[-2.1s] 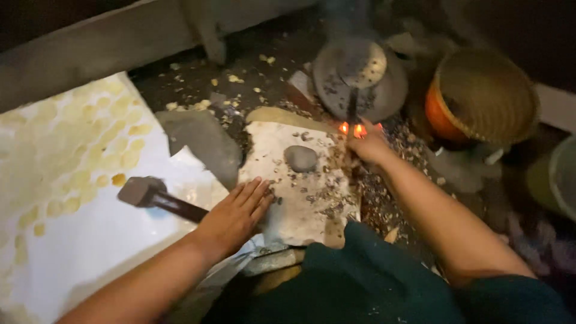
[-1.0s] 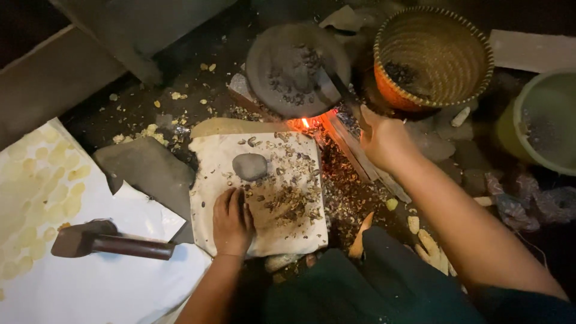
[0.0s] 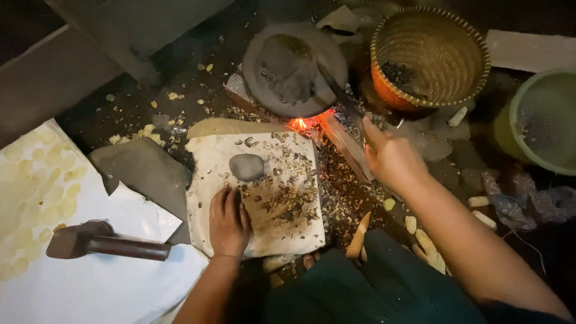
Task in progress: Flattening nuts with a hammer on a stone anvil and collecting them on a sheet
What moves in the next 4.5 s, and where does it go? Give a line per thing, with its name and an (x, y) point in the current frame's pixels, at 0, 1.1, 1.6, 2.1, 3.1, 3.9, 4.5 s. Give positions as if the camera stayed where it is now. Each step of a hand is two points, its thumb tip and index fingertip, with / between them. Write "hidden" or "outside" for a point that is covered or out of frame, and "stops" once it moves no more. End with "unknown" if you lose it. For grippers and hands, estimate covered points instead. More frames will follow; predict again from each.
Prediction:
round grey stone: (247, 167) (247, 167) (247, 167) (247, 167) (253, 190) (246, 194) (240, 193)
bundle of firewood sticks: (349, 149) (333, 128) (332, 138) (325, 163) stops
left hand: (242, 205)/(235, 190) (241, 208)/(228, 193) (239, 204)/(234, 195) (241, 206)/(237, 201) (258, 202)/(253, 198) (251, 197)/(243, 195) (235, 204)/(234, 198)
right hand: (367, 151)/(363, 123) (330, 137)/(329, 129) (330, 159)/(341, 140) (257, 211)/(253, 202) (270, 196)/(265, 174) (262, 198)/(266, 180) (262, 197)/(261, 178)

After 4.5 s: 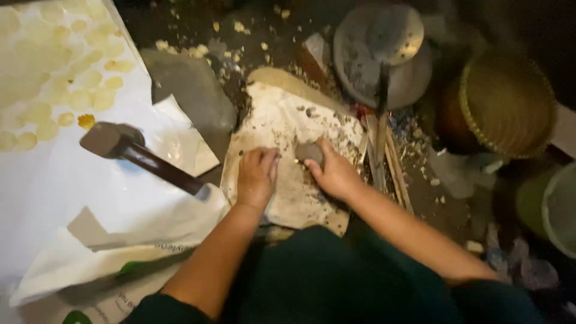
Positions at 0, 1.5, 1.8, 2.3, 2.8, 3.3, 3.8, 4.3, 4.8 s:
round grey stone: (310, 154) (306, 153) (309, 147) (307, 158) (306, 152) (298, 149) (304, 144) (280, 149) (292, 153)
left hand: (277, 162)/(280, 156) (290, 164)/(286, 152) (281, 165)/(282, 153) (288, 165)/(285, 160) (275, 163)/(279, 153) (280, 165)/(277, 155) (265, 167)/(275, 158) (264, 161)/(263, 142) (277, 167)/(276, 154)
right hand: (308, 167)/(314, 148) (308, 167)/(310, 144) (306, 160)/(312, 139) (309, 172)/(308, 150) (304, 164)/(307, 144) (298, 164)/(300, 140) (304, 155)/(307, 136) (286, 161)/(286, 137) (292, 162)/(299, 145)

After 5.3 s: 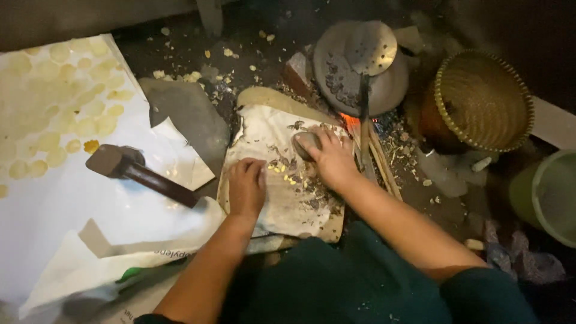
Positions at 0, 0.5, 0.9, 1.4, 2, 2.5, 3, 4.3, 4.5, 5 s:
handful of yellow nut kernels: (281, 170) (281, 170) (281, 170) (292, 164) (284, 165) (281, 166) (252, 169) hidden hidden (263, 156)
left hand: (265, 173)/(267, 166) (286, 186)/(289, 181) (258, 156)/(264, 160) (284, 178)/(282, 172) (265, 162)/(264, 166) (268, 170)/(267, 168) (251, 150)/(257, 143) (276, 159)/(273, 155) (276, 157)/(275, 152) (269, 131)/(277, 138)
right hand: (312, 163)/(301, 143) (317, 183)/(316, 176) (304, 172)/(303, 168) (311, 174)/(310, 175) (293, 183)/(296, 178) (290, 174)/(288, 166) (289, 180)/(288, 173) (304, 196)/(300, 193) (310, 182)/(299, 179) (326, 160)/(312, 144)

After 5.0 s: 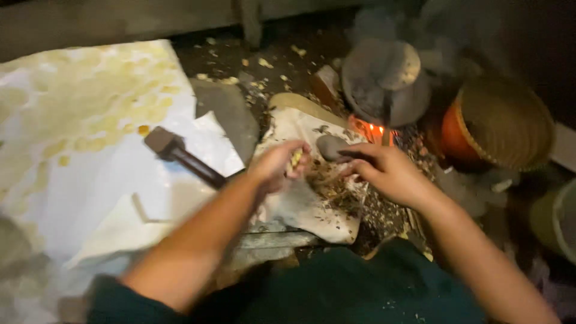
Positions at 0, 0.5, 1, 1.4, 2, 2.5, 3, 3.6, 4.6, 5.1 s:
square-headed hammer: (176, 153) (177, 154) (189, 138) (178, 100) (177, 113) (155, 92) (148, 93) (119, 91) (112, 113) (144, 147)
left hand: (297, 140)/(304, 147) (107, 136)/(119, 130) (170, 129)/(169, 125) (160, 130)/(162, 127) (155, 149)/(153, 140) (155, 142)/(152, 134) (140, 154)/(136, 150) (151, 151)/(146, 146) (145, 162)/(137, 159) (120, 167)/(114, 161)
right hand: (351, 168)/(338, 153) (193, 165)/(203, 146) (198, 153)/(216, 148) (190, 122)/(206, 128) (184, 127)/(203, 118) (165, 117)/(179, 117) (164, 118)/(185, 112) (142, 122)/(162, 125) (141, 137)/(162, 134) (163, 161)/(178, 147)

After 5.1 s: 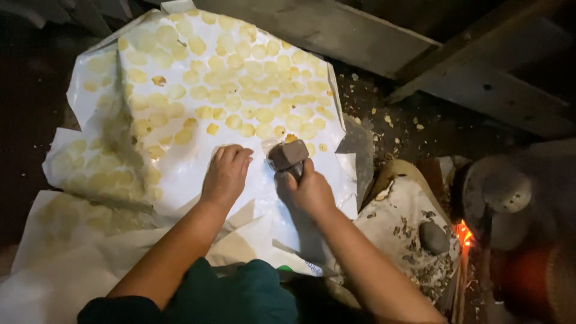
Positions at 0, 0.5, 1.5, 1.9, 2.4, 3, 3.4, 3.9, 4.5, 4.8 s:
square-headed hammer: (290, 159) (290, 153) (303, 118) (269, 163) (295, 104) (262, 144) (275, 150) (266, 139) (255, 160) (337, 174)
left hand: (253, 160)/(253, 151) (255, 157)/(255, 155) (258, 162)/(252, 139) (231, 164)/(234, 160) (242, 153)/(241, 132) (227, 172)/(229, 164) (248, 166)/(242, 159) (222, 163)/(225, 155) (219, 167)/(206, 142) (189, 150)/(181, 120)
right hand: (288, 176)/(304, 169) (288, 173)/(302, 167) (296, 148)/(310, 149) (273, 177)/(289, 168) (289, 138)/(301, 140) (267, 165)/(281, 157) (276, 174)/(283, 165) (266, 163)/(284, 153) (256, 177)/(272, 170) (355, 195)/(362, 177)

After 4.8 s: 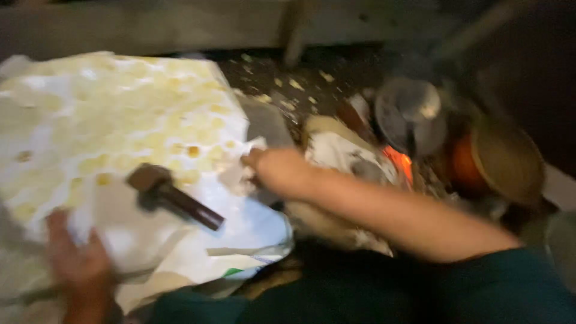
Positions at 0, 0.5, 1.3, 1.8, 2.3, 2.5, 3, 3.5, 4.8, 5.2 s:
perforated metal ladle: (419, 108) (419, 108) (419, 108) (414, 106) (411, 125) (418, 115) (419, 128) (430, 103) (434, 110) (429, 114)
left hand: (96, 238)/(64, 219) (109, 166)/(118, 167) (315, 213)/(320, 188) (346, 256)/(360, 236) (334, 208)/(333, 189) (337, 208)/(336, 191) stops
right hand: (249, 187)/(248, 168) (353, 200)/(352, 176) (399, 194)/(398, 183) (411, 173)/(411, 158) (443, 182)/(435, 178) (447, 185)/(442, 176) (455, 185)/(448, 179) (455, 191)/(456, 169) (448, 193)/(453, 171) (443, 198)/(449, 178)

